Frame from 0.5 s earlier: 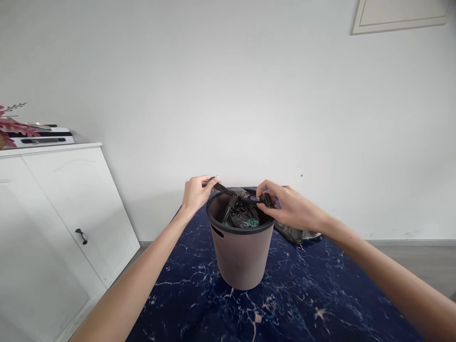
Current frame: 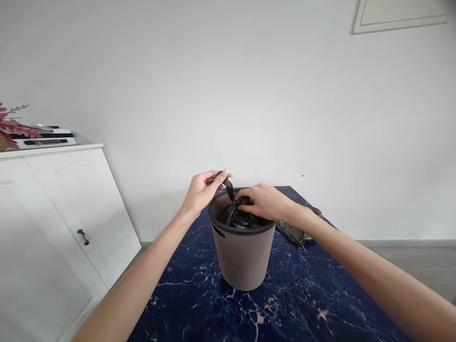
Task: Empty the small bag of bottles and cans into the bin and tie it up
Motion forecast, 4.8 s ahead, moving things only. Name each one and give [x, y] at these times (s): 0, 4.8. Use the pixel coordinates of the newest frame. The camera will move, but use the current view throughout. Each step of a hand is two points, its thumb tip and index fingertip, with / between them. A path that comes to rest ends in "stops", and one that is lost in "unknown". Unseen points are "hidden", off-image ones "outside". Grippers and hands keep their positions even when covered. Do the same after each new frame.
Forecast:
filled, knotted black trash bag: [240, 215] [372, 259]
left hand: [229, 171]/[230, 176] [213, 234]/[214, 246]
right hand: [241, 205]/[234, 201] [275, 239]/[268, 223]

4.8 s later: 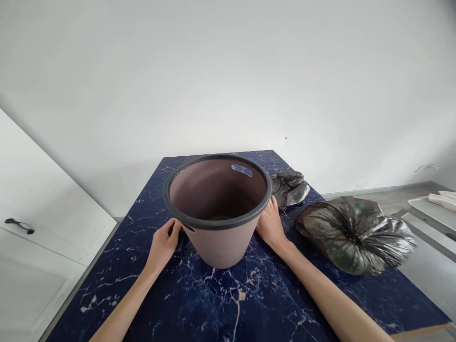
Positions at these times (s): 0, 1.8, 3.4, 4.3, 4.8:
empty black plastic bag: [289, 188] [289, 188] [348, 333] outside outside
left hand: [181, 218]/[185, 229] [176, 215]/[183, 226] [218, 313]/[253, 309] outside outside
right hand: [254, 212]/[247, 196] [257, 212]/[254, 205] outside/[392, 281] outside/[346, 295] unknown

